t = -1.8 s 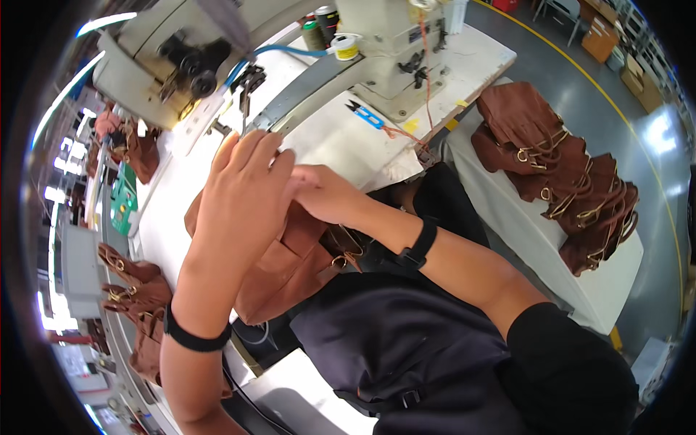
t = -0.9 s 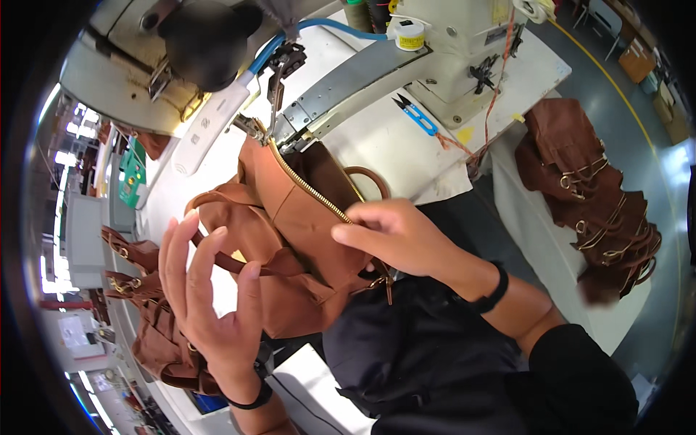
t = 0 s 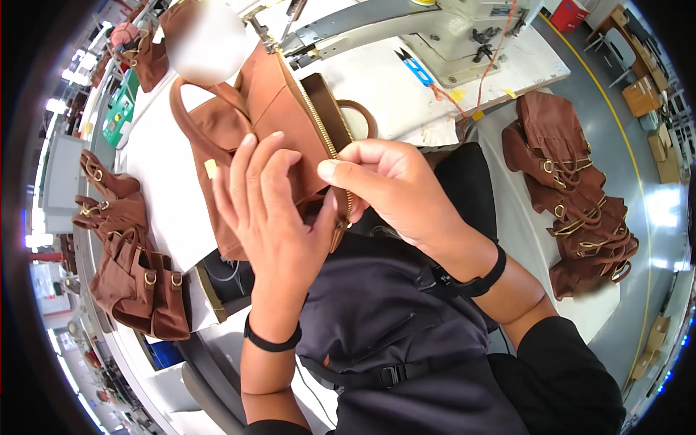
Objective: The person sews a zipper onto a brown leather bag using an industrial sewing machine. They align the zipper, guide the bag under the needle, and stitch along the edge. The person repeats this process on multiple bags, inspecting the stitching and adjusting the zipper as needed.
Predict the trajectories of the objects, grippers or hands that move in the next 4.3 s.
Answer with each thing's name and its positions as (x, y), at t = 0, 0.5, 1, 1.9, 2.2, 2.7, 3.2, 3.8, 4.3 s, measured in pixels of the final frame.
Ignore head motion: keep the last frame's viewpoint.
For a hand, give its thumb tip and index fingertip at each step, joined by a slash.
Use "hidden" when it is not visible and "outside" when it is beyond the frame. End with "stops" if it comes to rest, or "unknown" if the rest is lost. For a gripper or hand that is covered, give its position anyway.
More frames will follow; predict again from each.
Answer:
brown leather bag with zipper: (266, 136) (262, 156) (259, 145) (275, 173) (287, 187) (269, 120) (266, 121) (262, 115) (260, 106)
left hand: (320, 191)/(294, 152) (312, 193)/(313, 188) (318, 189)/(320, 184) (317, 119)/(339, 78) (273, 108)/(291, 71) (288, 150)/(265, 104) (351, 216)/(277, 124) (343, 195)/(275, 114) (330, 169)/(272, 94)
right hand: (327, 165)/(328, 186) (334, 164)/(333, 184) (329, 178)/(330, 186) (321, 164)/(341, 189) (324, 162)/(330, 185) (319, 170)/(334, 199) (324, 183)/(337, 213) (316, 167)/(340, 194) (307, 144)/(332, 167)

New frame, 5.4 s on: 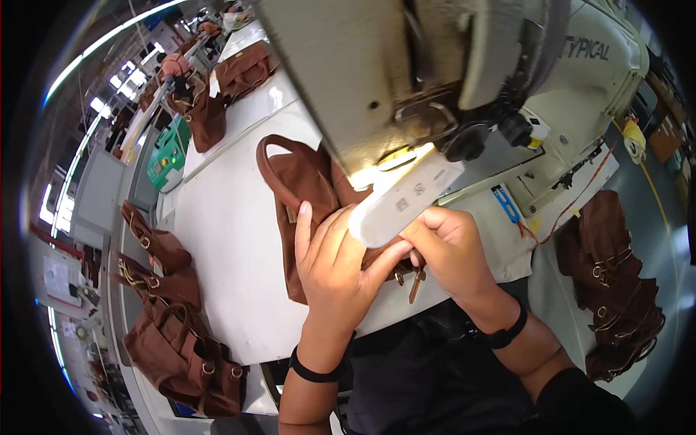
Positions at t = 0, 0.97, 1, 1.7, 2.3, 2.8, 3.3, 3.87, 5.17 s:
brown leather bag with zipper: (326, 212) (333, 230) (331, 229) (312, 219) (324, 227) (320, 229) (337, 232) (324, 230) (317, 226)
left hand: (404, 243)/(372, 210) (380, 240)/(388, 230) (379, 239)/(388, 228) (368, 217)/(373, 206) (369, 214)/(373, 204) (366, 213)/(374, 201) (367, 210)/(372, 198) (369, 210)/(374, 200) (360, 214)/(364, 204)
right hand: (402, 219)/(403, 245) (404, 231)/(396, 243) (404, 229)/(395, 241) (410, 212)/(400, 228) (409, 187)/(403, 201) (408, 187)/(401, 199) (405, 186)/(393, 190) (410, 185)/(399, 192) unknown

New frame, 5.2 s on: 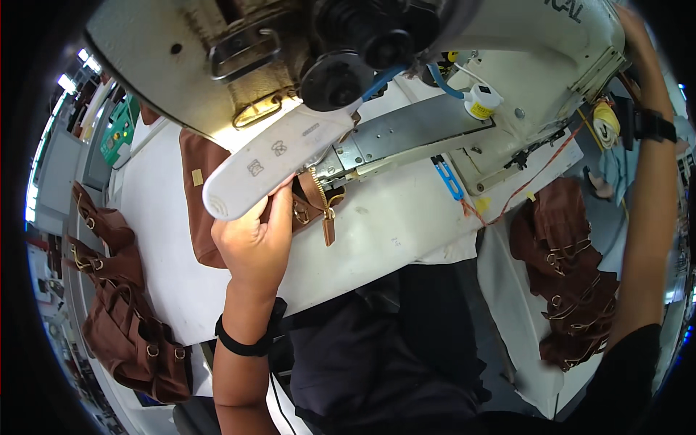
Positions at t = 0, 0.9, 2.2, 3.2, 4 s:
brown leather bag with zipper: (234, 196) (235, 185) (247, 212) (256, 264) (287, 279)
left hand: (281, 183)/(284, 172) (286, 177)/(290, 169) (300, 156)/(320, 115) (295, 160)/(293, 167) (282, 160)/(293, 169)
right hand: (611, 0)/(607, 3) (636, 60)/(627, 51) (352, 174)/(336, 151) (323, 166)/(321, 165) (353, 191)/(359, 190)

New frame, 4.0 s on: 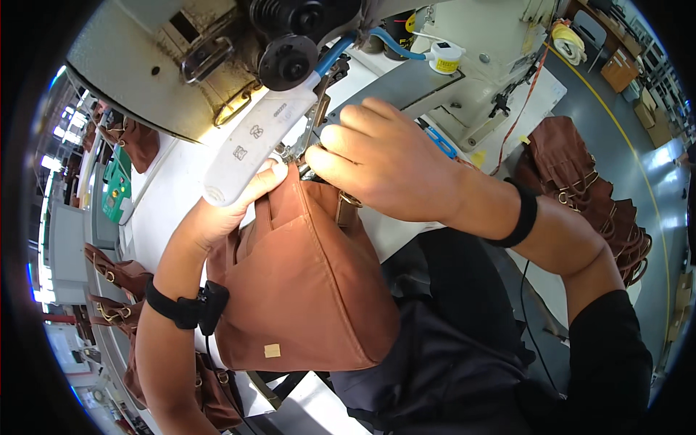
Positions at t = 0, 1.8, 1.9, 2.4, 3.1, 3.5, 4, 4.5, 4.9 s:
brown leather bag with zipper: (304, 277) (352, 282) (356, 274) (342, 278) (336, 275) (329, 264) (334, 264) (325, 265) (323, 268)
left hand: (271, 166)/(284, 173) (292, 214)/(281, 214) (298, 202)/(291, 215) (302, 199)/(291, 207) (302, 193)/(285, 201) (307, 184)/(270, 191) (304, 193)/(293, 138) (306, 189)/(294, 172) (308, 186)/(293, 175)
right hand: (341, 174)/(346, 170) (323, 203)/(300, 208) (322, 200)/(300, 196) (334, 200)/(323, 203) (333, 190)/(322, 196) (320, 171)/(349, 189) (346, 120)/(365, 103) (337, 127)/(325, 154) (333, 173)/(343, 111)

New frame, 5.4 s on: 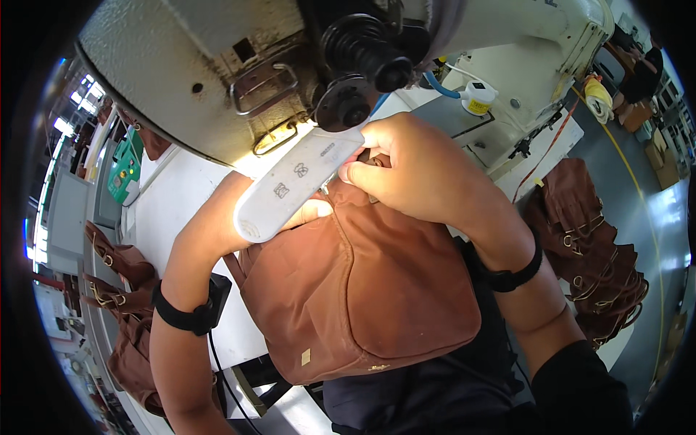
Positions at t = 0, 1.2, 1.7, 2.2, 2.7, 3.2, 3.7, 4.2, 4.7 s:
brown leather bag with zipper: (353, 283) (355, 279) (350, 281) (352, 279) (342, 282) (296, 245) (281, 236) (274, 230) (272, 223)
left hand: (326, 213)/(316, 144) (327, 211)/(320, 158) (323, 208)/(295, 196) (320, 211)/(285, 207) (314, 209)/(295, 185) (324, 341)/(298, 265) (328, 266)/(311, 213) (325, 248)/(314, 206) (304, 247)/(301, 207)
right hand: (360, 167)/(357, 170) (358, 167)/(358, 172) (358, 167)/(357, 172) (348, 166)/(359, 167) (353, 176)/(359, 170) (333, 251)/(329, 235) (343, 264)/(363, 275) (331, 170)/(355, 148) (369, 259)/(360, 243)

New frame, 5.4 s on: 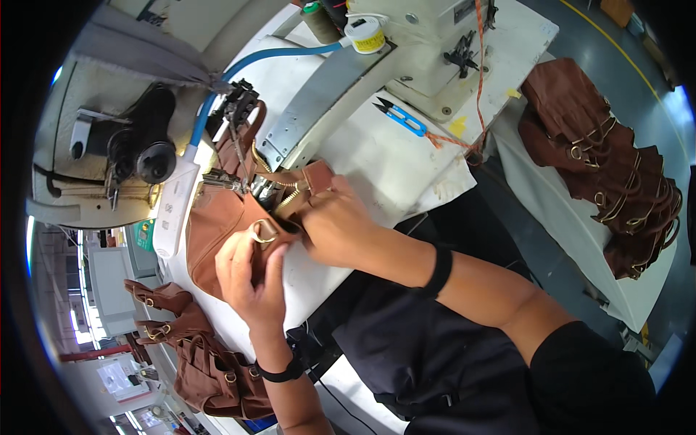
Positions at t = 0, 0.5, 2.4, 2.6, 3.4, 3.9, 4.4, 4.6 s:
brown leather bag with zipper: (239, 228) (243, 239) (250, 249) (247, 247) (242, 240) (235, 232) (244, 224) (247, 221)
left hand: (276, 250)/(253, 231) (282, 242)/(258, 218) (290, 242)/(275, 240) (288, 241)/(274, 239) (260, 217)/(253, 213) (253, 207)/(245, 203) (244, 202)/(240, 198) (252, 223)/(239, 209)
right hand: (307, 231)/(303, 217) (300, 258)/(274, 241) (300, 237)/(285, 228) (298, 236)/(283, 228) (282, 215)/(282, 225) (272, 208)/(270, 215) (293, 222)/(291, 213) (291, 221)/(287, 210)

